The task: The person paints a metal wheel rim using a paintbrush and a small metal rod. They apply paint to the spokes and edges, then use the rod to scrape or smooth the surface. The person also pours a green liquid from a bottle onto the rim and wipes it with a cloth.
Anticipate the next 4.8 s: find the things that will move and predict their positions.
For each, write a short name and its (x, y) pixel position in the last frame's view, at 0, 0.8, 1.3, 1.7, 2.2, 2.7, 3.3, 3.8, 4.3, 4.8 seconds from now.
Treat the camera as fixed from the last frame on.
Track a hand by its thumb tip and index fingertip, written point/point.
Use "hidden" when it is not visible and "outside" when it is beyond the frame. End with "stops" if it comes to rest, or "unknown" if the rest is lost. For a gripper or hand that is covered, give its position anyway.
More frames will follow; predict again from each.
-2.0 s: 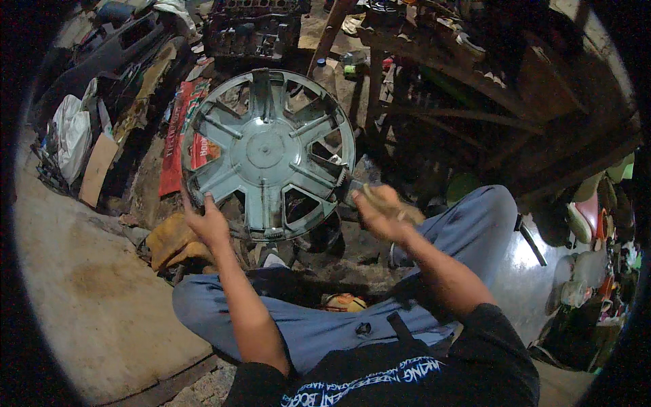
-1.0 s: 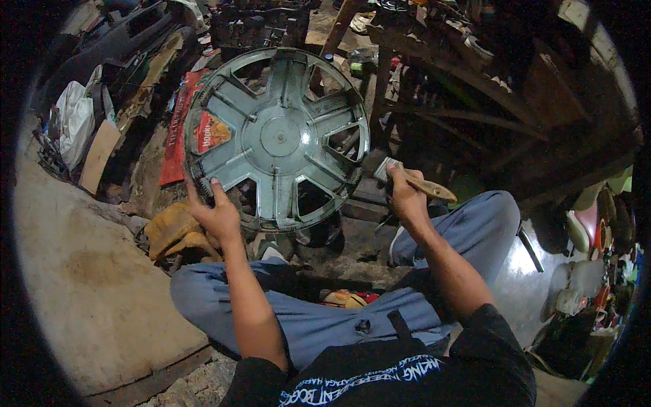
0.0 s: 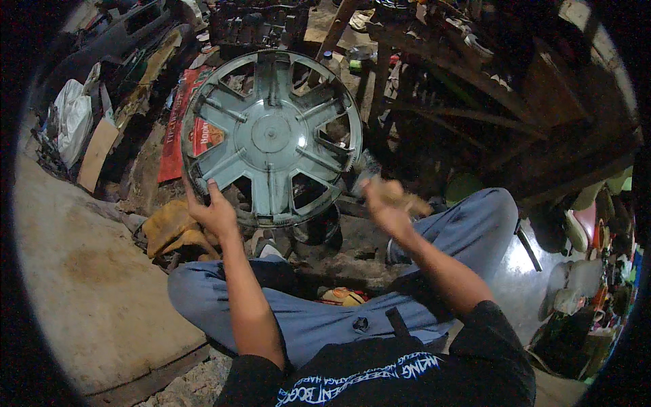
gray-green spoked wheel cover: (271, 133) (267, 135) (266, 132) (267, 136) (268, 138) (275, 141) (264, 141) (261, 140) (256, 140) (253, 141)
wooden-handled paintbrush: (389, 193) (400, 184) (386, 204) (345, 239) (362, 214) (384, 195) (409, 177) (393, 190) (384, 189) (374, 198)
left hand: (210, 182)/(187, 173) (214, 185)/(192, 182) (232, 192)/(210, 202) (236, 193)/(215, 212) (191, 153)/(163, 153) (205, 129)/(197, 131) (176, 133)/(179, 135) (170, 136)/(177, 136) (167, 142)/(168, 142) (163, 145)/(162, 143)
right hand: (357, 193)/(364, 197) (375, 178)/(377, 186) (360, 192)/(363, 198) (317, 229)/(326, 237) (333, 210)/(345, 206) (357, 199)/(365, 201) (392, 166)/(400, 168) (368, 183)/(373, 192) (357, 188)/(366, 194) (350, 196)/(356, 203)

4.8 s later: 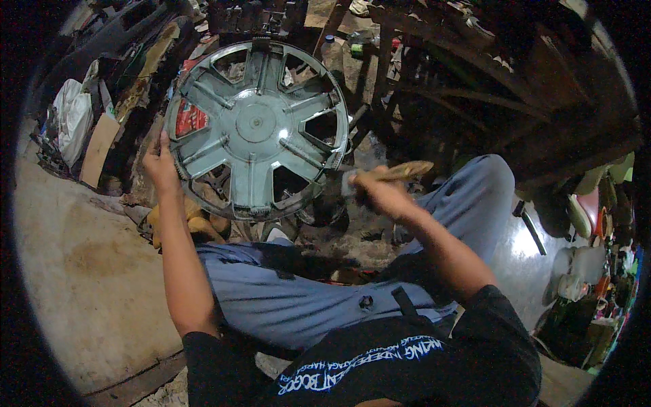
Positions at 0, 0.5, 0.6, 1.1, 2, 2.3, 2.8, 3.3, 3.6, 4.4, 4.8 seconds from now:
wooden-handled paintbrush: (378, 176) (367, 187) (388, 154) (388, 156) (357, 205) (385, 164) (369, 184) (373, 180) (386, 159) (364, 203) (389, 149)
left hand: (164, 131)/(164, 130) (165, 127)/(165, 128) (166, 126)/(166, 128) (168, 127)/(169, 128) (169, 127)/(172, 127) (168, 126)/(169, 128) (169, 126)/(169, 127) (173, 126)/(173, 127) (173, 127)/(176, 128) stops
right hand: (354, 174)/(361, 182) (343, 180)/(354, 185) (361, 153)/(368, 165) (361, 151)/(365, 160) (332, 202)/(342, 199) (356, 160)/(362, 165) (341, 180)/(351, 186) (344, 178)/(355, 185) (360, 159)/(362, 169) (339, 196)/(347, 201) (365, 145)/(373, 150)

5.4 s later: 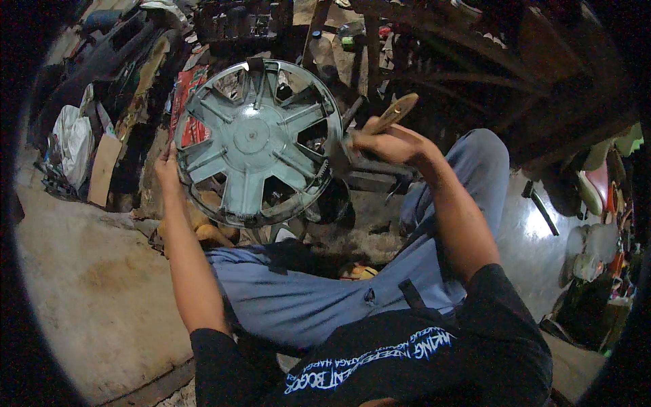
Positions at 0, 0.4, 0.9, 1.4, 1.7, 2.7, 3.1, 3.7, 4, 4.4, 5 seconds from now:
gray-green spoked wheel cover: (251, 135) (253, 134) (253, 134) (255, 134) (256, 134) (260, 132) (259, 132) (263, 128) (259, 133) (251, 142) (254, 144)
wooden-handled paintbrush: (376, 125) (378, 105) (373, 103) (387, 106) (366, 111) (374, 150) (288, 200) (377, 166) (376, 179) (388, 178) (388, 176)
left hand: (173, 141)/(175, 139) (173, 140)/(175, 137) (174, 140)/(176, 138) (175, 141)/(175, 140) (175, 140)/(177, 138) (179, 141)/(180, 142) stops
right hand: (350, 146)/(354, 153) (361, 104)/(363, 116) (357, 103)/(363, 104) (357, 108)/(361, 104) (352, 110)/(357, 107) (365, 144)/(371, 145) (334, 208)/(344, 215) (375, 171)/(387, 178) (377, 201)/(384, 194) (392, 201)/(393, 193) (383, 195)/(393, 198)

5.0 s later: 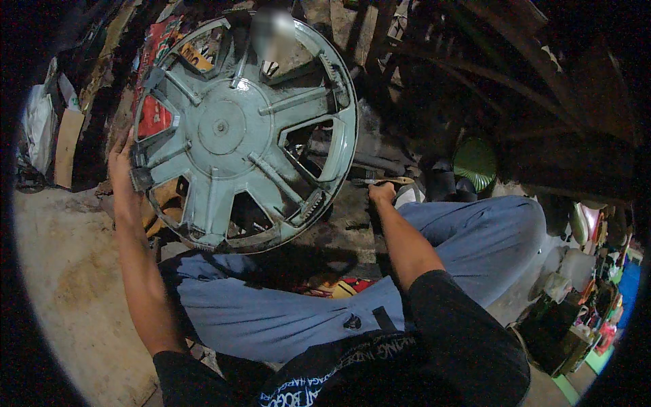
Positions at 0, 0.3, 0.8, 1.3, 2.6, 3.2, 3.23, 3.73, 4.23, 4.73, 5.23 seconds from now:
gray-green spoked wheel cover: (221, 126) (222, 127) (223, 125) (228, 122) (245, 118) (243, 117) (242, 117) stops
thin gray metal rod tool: hidden hidden hidden (360, 181) (423, 129) (414, 134) (414, 138) (414, 97) (413, 115) (410, 165) (401, 177)
left hand: (131, 128)/(133, 122) (130, 128)/(133, 123) (128, 129)/(133, 124) (131, 127)/(134, 120) (127, 105)/(122, 104) (125, 107)/(121, 103) (125, 106)/(121, 103) (124, 108)/(121, 104) (125, 108)/(121, 108) stops
right hand: (369, 184)/(380, 189) (369, 184)/(379, 189) (366, 183)/(376, 186) (355, 180)/(355, 182) (385, 139)/(381, 124) (385, 149)/(374, 129) (385, 155)/(374, 134) (385, 114)/(372, 96) (394, 145)/(379, 125) (384, 176)/(367, 153) (381, 179)/(365, 174)

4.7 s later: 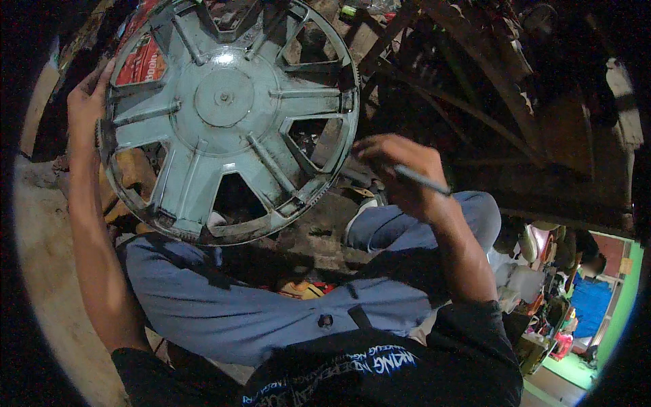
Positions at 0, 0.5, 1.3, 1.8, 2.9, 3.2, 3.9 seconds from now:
thin gray metal rod tool: (405, 171) (394, 181) (404, 179) (401, 173) (384, 213) (371, 231) (353, 248)
right hand: (378, 178)/(365, 154) (373, 181)/(360, 175) (372, 173)/(367, 164) (377, 161)/(370, 153) (360, 207)/(354, 187) (346, 228)/(338, 211) (337, 245)/(322, 226)

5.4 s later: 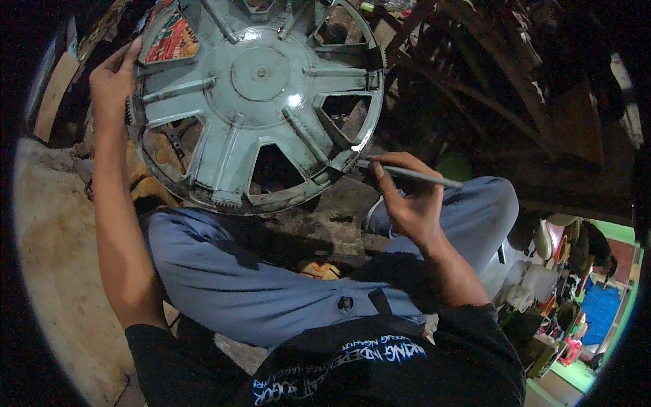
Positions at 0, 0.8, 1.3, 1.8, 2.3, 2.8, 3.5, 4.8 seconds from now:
gray-green spoked wheel cover: (260, 73) (253, 78) (250, 79) (247, 78) (247, 80) (256, 100) (257, 112) (248, 107)
thin gray metal rod tool: (409, 173) (421, 169) (427, 161) (413, 170) (418, 145) (452, 54) (454, 103) (438, 78)
left hand: (140, 42)/(134, 46) (145, 46)/(132, 52) (145, 46)/(136, 50) (134, 46)/(126, 51) (140, 49)/(134, 52) (168, 54)/(162, 57) (180, 55)/(168, 54) (176, 59)/(169, 55)
right hand: (379, 173)/(381, 163) (391, 157)/(391, 149) (393, 162)/(396, 150) (391, 161)/(391, 149) (401, 132)/(400, 121) (434, 62)/(432, 58) (432, 112)/(429, 101) (416, 91)/(414, 86)

